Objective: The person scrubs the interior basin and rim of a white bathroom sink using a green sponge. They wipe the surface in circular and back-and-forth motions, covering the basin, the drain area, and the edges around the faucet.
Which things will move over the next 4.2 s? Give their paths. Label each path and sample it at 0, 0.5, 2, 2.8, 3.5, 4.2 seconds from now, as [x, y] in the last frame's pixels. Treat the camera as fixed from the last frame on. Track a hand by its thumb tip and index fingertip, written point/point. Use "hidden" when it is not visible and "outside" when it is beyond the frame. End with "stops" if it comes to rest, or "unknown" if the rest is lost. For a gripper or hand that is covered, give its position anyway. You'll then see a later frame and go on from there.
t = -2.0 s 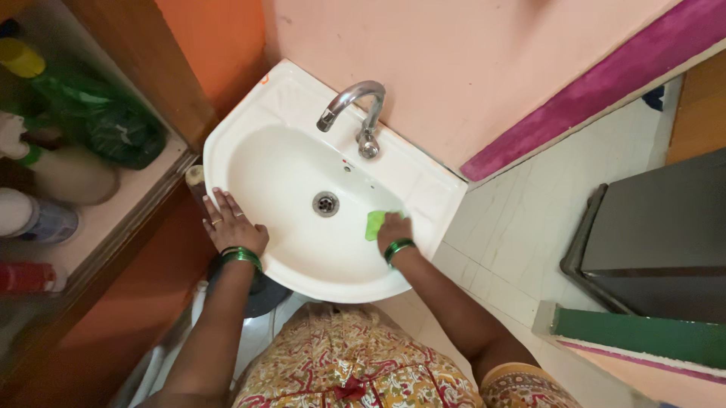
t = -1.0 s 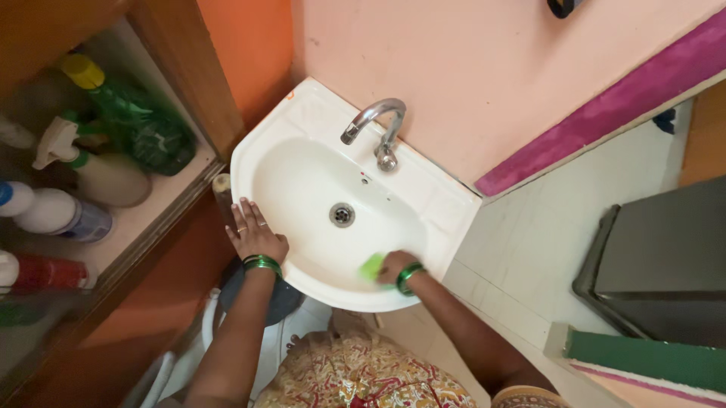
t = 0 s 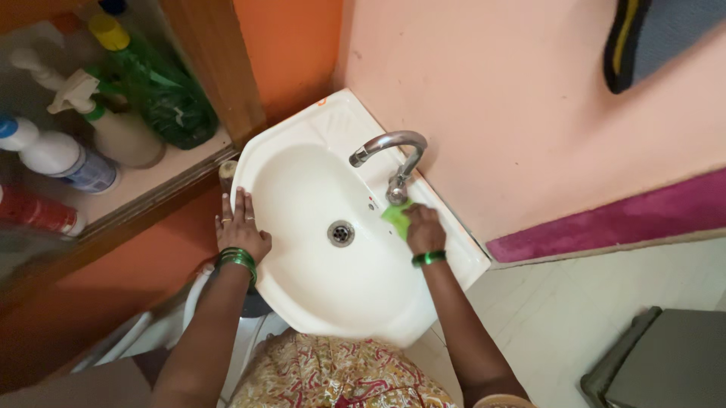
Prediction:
green sponge: [398, 219] [394, 231] [390, 225] [396, 227] [364, 141] [278, 154]
right hand: [414, 219]/[406, 210] [400, 243]/[399, 231] [381, 261]/[391, 223] [371, 272]/[397, 223] [326, 175]/[363, 137] [290, 191]/[277, 155]

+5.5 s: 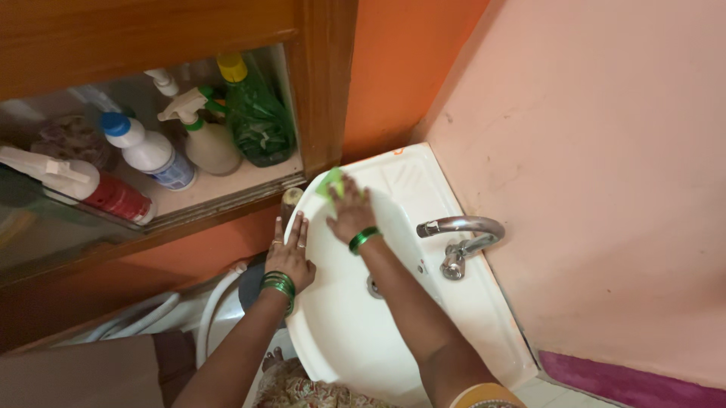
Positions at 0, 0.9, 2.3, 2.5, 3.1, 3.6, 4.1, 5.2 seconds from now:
green sponge: [332, 186] [429, 204] [417, 210] [389, 183] [331, 217] [330, 260] [328, 247] [399, 286]
right hand: [326, 220]/[336, 182] [384, 229]/[430, 200] [383, 235]/[418, 200] [362, 220]/[387, 177] [352, 245]/[338, 217] [340, 294]/[330, 256] [335, 286]/[326, 247] [389, 305]/[397, 287]

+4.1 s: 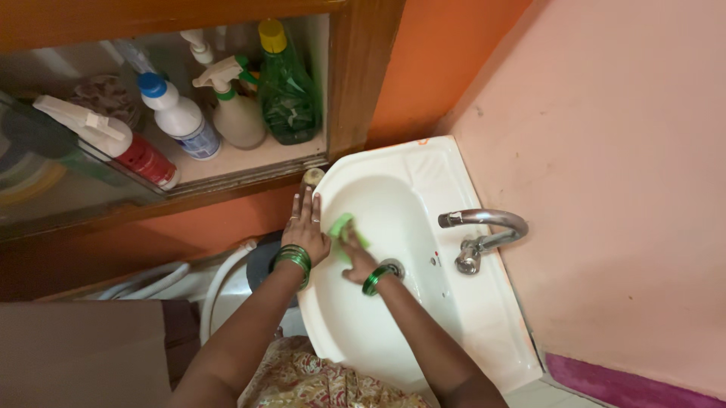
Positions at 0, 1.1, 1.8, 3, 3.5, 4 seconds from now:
green sponge: [344, 232] [410, 279] [439, 286] [485, 294] [476, 271] [473, 278]
right hand: [348, 271]/[342, 232] [398, 296]/[407, 279] [437, 312]/[439, 284] [448, 310]/[486, 292] [435, 296]/[475, 269] [429, 294]/[476, 277]

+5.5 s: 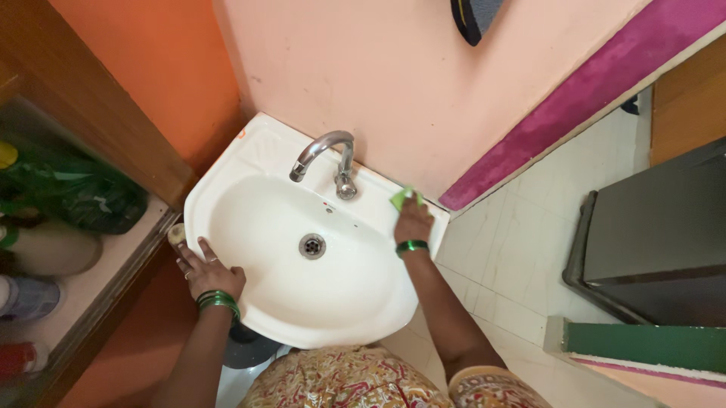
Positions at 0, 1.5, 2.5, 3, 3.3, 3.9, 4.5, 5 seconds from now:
green sponge: [404, 199] [382, 306] [362, 268] [322, 284] [288, 286] [254, 282] [237, 232] [228, 234]
left hand: [232, 268]/[197, 239] [233, 273]/[197, 245] [235, 274]/[200, 247] [228, 279]/[195, 249] [227, 279]/[197, 255] [220, 278]/[190, 257] stops
right hand: [407, 216]/[411, 197] [395, 315]/[398, 312] [364, 280]/[368, 269] [325, 307]/[321, 282] [294, 305]/[294, 279] [269, 300]/[259, 274] [261, 254]/[235, 231] [262, 254]/[236, 234]

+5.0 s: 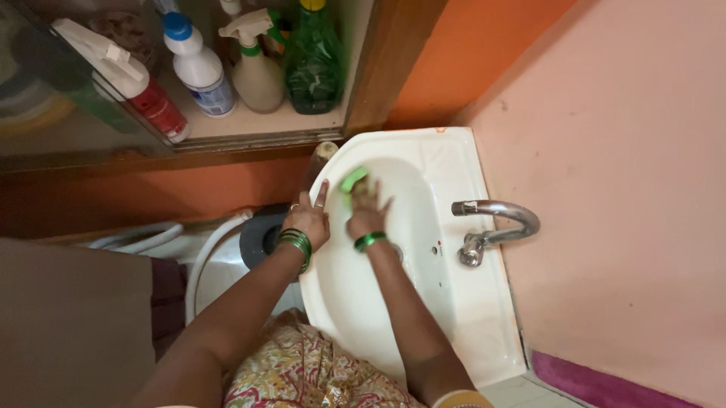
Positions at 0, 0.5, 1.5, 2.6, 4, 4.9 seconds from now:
green sponge: [354, 184] [346, 218] [442, 151] [366, 154] [413, 213] [374, 239]
right hand: [360, 223]/[359, 189] [354, 249]/[355, 215] [425, 159]/[456, 150] [354, 180]/[366, 153] [411, 236]/[411, 211] [362, 257]/[373, 237]

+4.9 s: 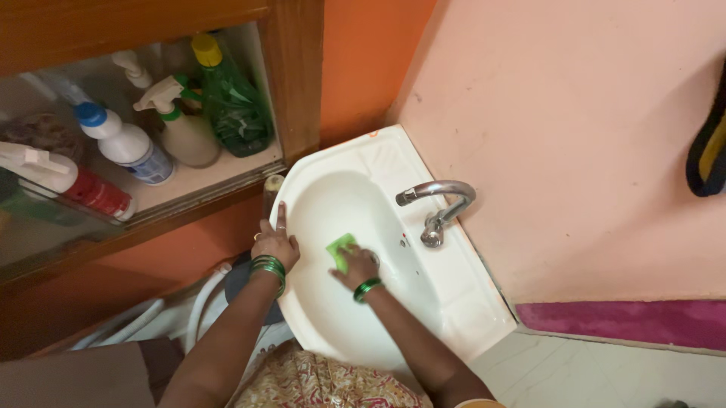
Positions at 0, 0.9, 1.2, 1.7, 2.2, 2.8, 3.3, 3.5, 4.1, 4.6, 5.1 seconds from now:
green sponge: [341, 250] [366, 267] [330, 305] [323, 296] [325, 314] [295, 297] [310, 154] [365, 156] [415, 191] [370, 150] [378, 152]
left hand: [292, 239]/[279, 202] [290, 240]/[276, 203] [291, 240]/[276, 204] [291, 248]/[267, 216] [277, 272]/[264, 240] [247, 257]/[236, 239] [285, 279]/[267, 236] [291, 267]/[275, 224] [306, 230]/[292, 187] [298, 225]/[293, 185] [297, 223]/[293, 184]
right hand: [335, 271]/[341, 249] [365, 281]/[362, 270] [339, 325]/[335, 308] [335, 307]/[324, 290] [330, 330]/[329, 308] [298, 321]/[290, 293] [312, 186]/[308, 164] [355, 180]/[359, 158] [371, 209]/[411, 198] [346, 164]/[370, 150] [368, 159]/[374, 145]

